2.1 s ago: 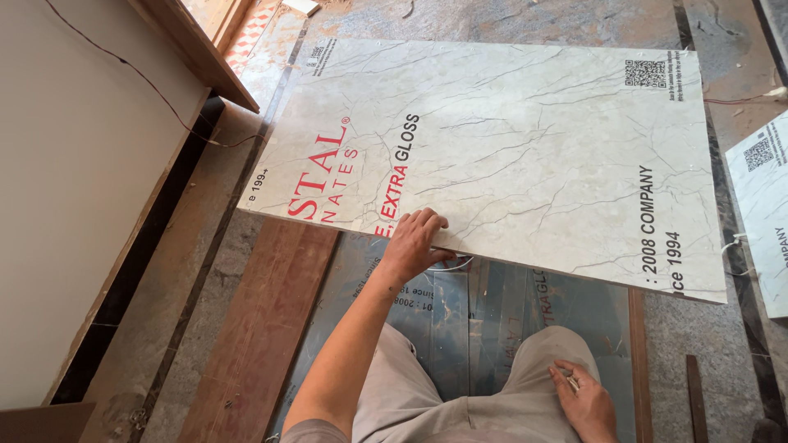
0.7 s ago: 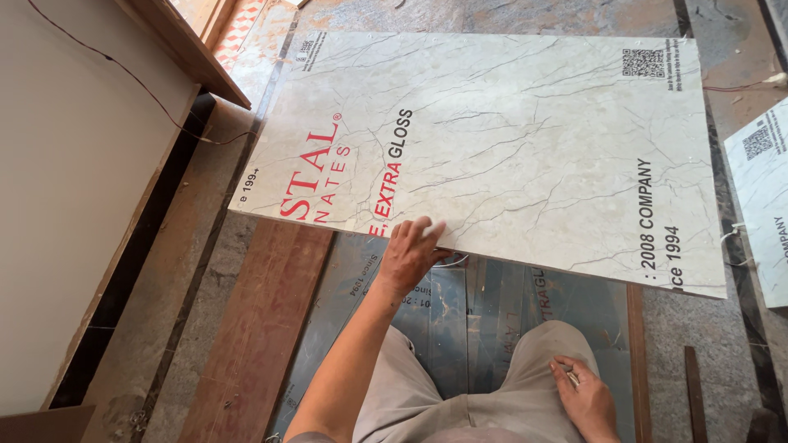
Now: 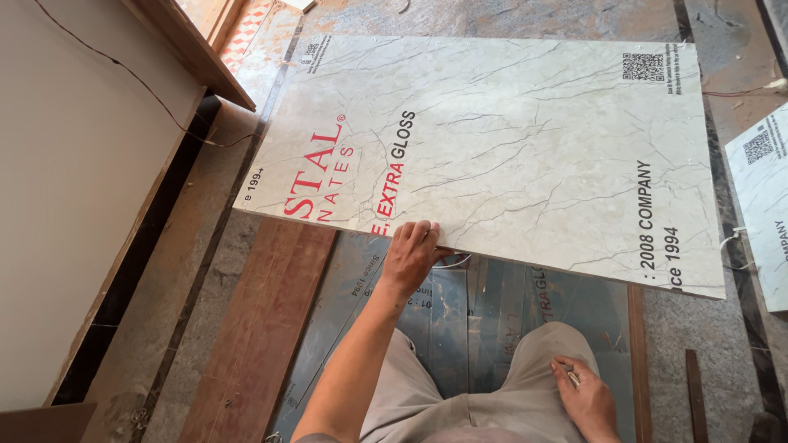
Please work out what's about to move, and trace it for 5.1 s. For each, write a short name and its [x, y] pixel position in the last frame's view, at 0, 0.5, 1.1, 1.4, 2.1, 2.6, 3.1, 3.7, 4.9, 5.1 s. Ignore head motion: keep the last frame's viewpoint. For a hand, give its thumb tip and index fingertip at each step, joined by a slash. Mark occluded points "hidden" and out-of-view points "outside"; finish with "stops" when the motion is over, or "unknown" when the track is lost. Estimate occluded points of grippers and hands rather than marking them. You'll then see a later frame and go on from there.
small wad of masking tape scraps: [573, 378] [572, 377] [570, 374] [580, 375] [505, 332] [554, 351] [576, 373] stops
left hand: [448, 253]/[437, 224] [449, 251]/[432, 236] [448, 249]/[435, 236] [429, 256]/[441, 244] [480, 330]/[483, 335] [405, 253]/[398, 220] [396, 244]/[398, 232] [401, 247]/[401, 232] [398, 251]/[396, 236] [391, 255]/[398, 243]
right hand: [552, 365]/[558, 360] [553, 364]/[559, 357] [551, 361]/[558, 356] [556, 350]/[561, 342] [493, 335]/[492, 317] [534, 340]/[535, 325] [551, 357]/[559, 342] [551, 362]/[560, 348] [555, 365]/[564, 354] [554, 366]/[564, 355]

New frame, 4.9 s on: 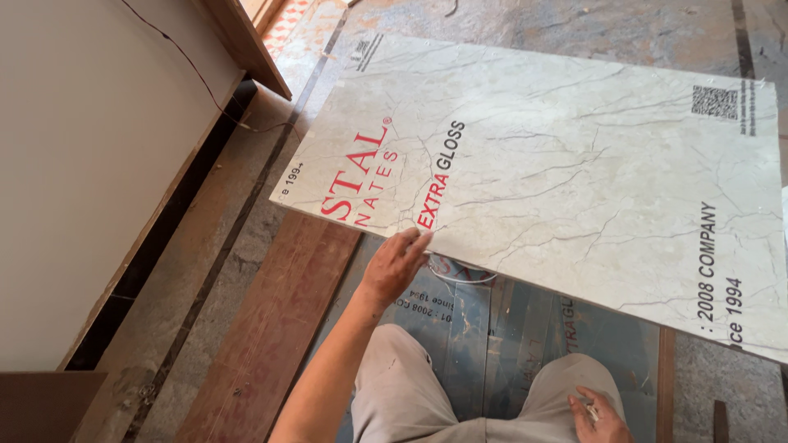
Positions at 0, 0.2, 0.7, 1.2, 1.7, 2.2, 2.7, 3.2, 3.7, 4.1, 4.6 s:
small wad of masking tape scraps: [591, 411] [590, 410] [579, 408] [535, 354] [624, 298] [622, 326] [600, 395] stops
left hand: [427, 258]/[427, 242] [420, 261]/[429, 249] [458, 290]/[459, 293] [425, 275]/[412, 258] [362, 230]/[367, 240] [471, 299]/[456, 266] [464, 284]/[460, 258] [460, 282]/[456, 262] [462, 282]/[456, 263] [457, 284]/[448, 266] [456, 287]/[450, 271]
right hand: [568, 393]/[578, 383] [567, 394]/[578, 384] [549, 390]/[566, 366] [534, 332]/[531, 317] [638, 271]/[636, 279] [635, 292]/[626, 300] [584, 384]/[596, 377] stops

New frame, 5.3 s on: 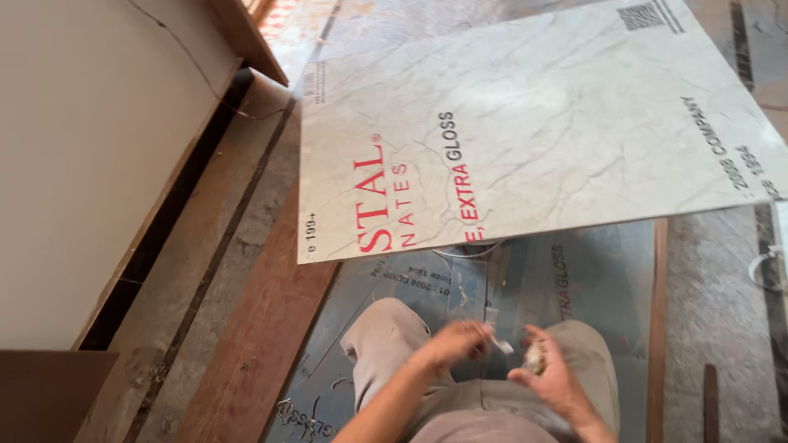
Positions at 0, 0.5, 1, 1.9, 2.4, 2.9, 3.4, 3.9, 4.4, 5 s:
small wad of masking tape scraps: [534, 357] [568, 369] [581, 377] [586, 377] [586, 375] [584, 362] [475, 322] [563, 372] [564, 377] [563, 369]
left hand: [485, 330]/[487, 343] [405, 271]/[393, 239] [408, 261]/[401, 241] [402, 262]/[390, 237] [393, 267]/[395, 261] [403, 254]/[401, 264] [466, 323]/[471, 336] [356, 263]/[361, 230] [360, 266]/[362, 255] [360, 259]/[360, 252]
right hand: [515, 375]/[528, 330] [550, 364]/[554, 354] [561, 365]/[567, 360] [569, 362]/[570, 359] [570, 362]/[570, 360] [569, 348]/[566, 349] [465, 325]/[459, 313] [546, 349]/[545, 335] [548, 364]/[545, 354] [548, 360]/[547, 351]

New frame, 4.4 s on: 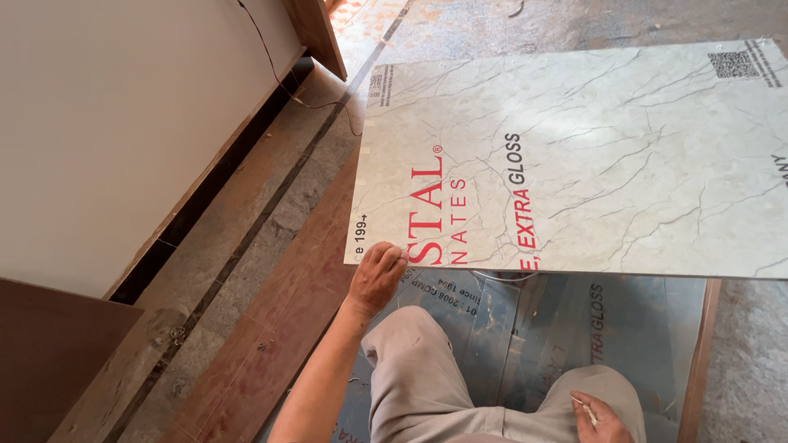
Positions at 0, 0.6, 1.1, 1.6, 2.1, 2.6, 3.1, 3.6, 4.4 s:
small wad of masking tape scraps: [589, 413] [588, 405] [587, 404] [588, 405] [588, 406] [588, 401] [590, 401] [508, 356] [546, 385]
left hand: [403, 264]/[408, 253] [404, 257]/[406, 250] [404, 257]/[408, 246] [403, 257]/[407, 245] [406, 269]/[400, 246] [408, 267]/[404, 249] [412, 263]/[410, 265] [482, 347]/[488, 352] [373, 273]/[367, 240]
right hand: [573, 397]/[571, 386] [573, 393]/[572, 383] [572, 392]/[572, 382] [571, 391]/[572, 380] [571, 392]/[573, 381] [572, 389]/[574, 379] [572, 385]/[572, 375] [500, 362]/[492, 348] [527, 383]/[529, 389]

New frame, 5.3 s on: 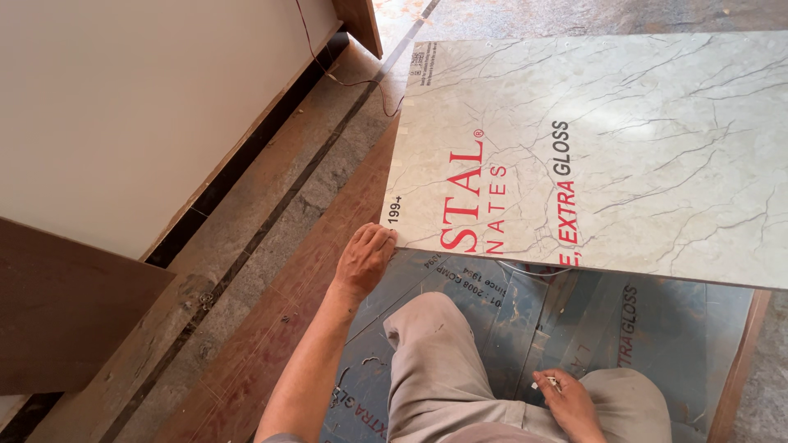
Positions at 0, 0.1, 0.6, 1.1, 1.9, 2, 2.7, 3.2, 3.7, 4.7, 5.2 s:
white marble-pattern laminated panel: [639, 145] [639, 145] [639, 145] [639, 145] [639, 145] [639, 145] [623, 143] [610, 120] [626, 106] [659, 111] [659, 111]
small wad of masking tape scraps: [553, 384] [553, 382] [552, 383] [551, 382] [519, 354] [520, 355] [584, 357] hidden hidden [634, 399] [635, 399]
left hand: [391, 245]/[395, 233] [391, 247]/[394, 240] [388, 251]/[387, 253] [386, 256]/[387, 255] [501, 353]/[503, 362] [493, 350]/[498, 351] [392, 215]/[404, 225] [501, 312]/[514, 316] [606, 382]/[627, 348] [615, 369]/[630, 357] [620, 375]/[624, 364]
right hand: [535, 376]/[538, 381] [535, 376]/[538, 381] [535, 375]/[538, 380] [534, 376]/[538, 379] [511, 357]/[504, 344] [514, 351]/[507, 349] [567, 341]/[564, 330] [594, 293]/[593, 290] [651, 275]/[639, 272] [622, 383]/[635, 377] [625, 383]/[637, 378]

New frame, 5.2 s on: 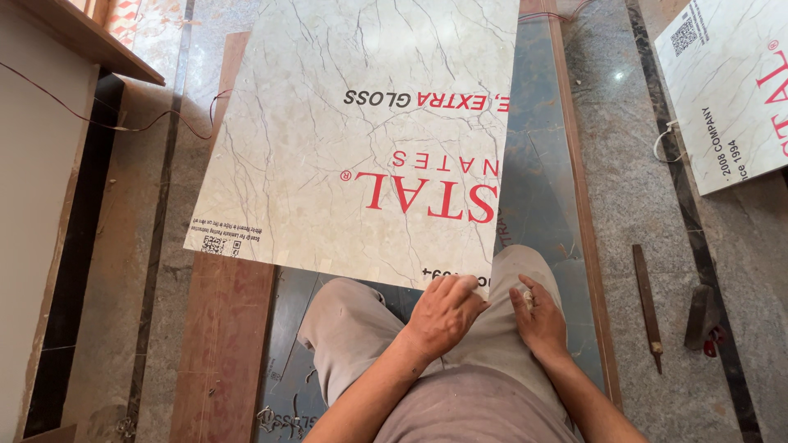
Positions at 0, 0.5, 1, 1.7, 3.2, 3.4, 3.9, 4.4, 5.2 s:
white marble-pattern laminated panel: [383, 58] [383, 58] [383, 58] [383, 58] [376, 68] [379, 64] [385, 68] stops
small wad of masking tape scraps: [527, 297] [527, 295] [524, 295] [522, 295] [513, 305] [490, 310] hidden hidden hidden
left hand: [486, 304]/[484, 293] [488, 305]/[484, 295] [474, 309]/[475, 308] [475, 308]/[475, 303] [466, 300]/[466, 289] [470, 311]/[477, 321] [418, 313]/[428, 287] [424, 300]/[433, 280] [426, 305]/[426, 292]
right hand: [512, 290]/[523, 276] [513, 288]/[523, 276] [510, 290]/[520, 277] [508, 289]/[518, 276] [500, 304]/[501, 281] [476, 317]/[471, 311] [479, 314]/[471, 308] [465, 316]/[466, 310] [463, 313]/[463, 307]

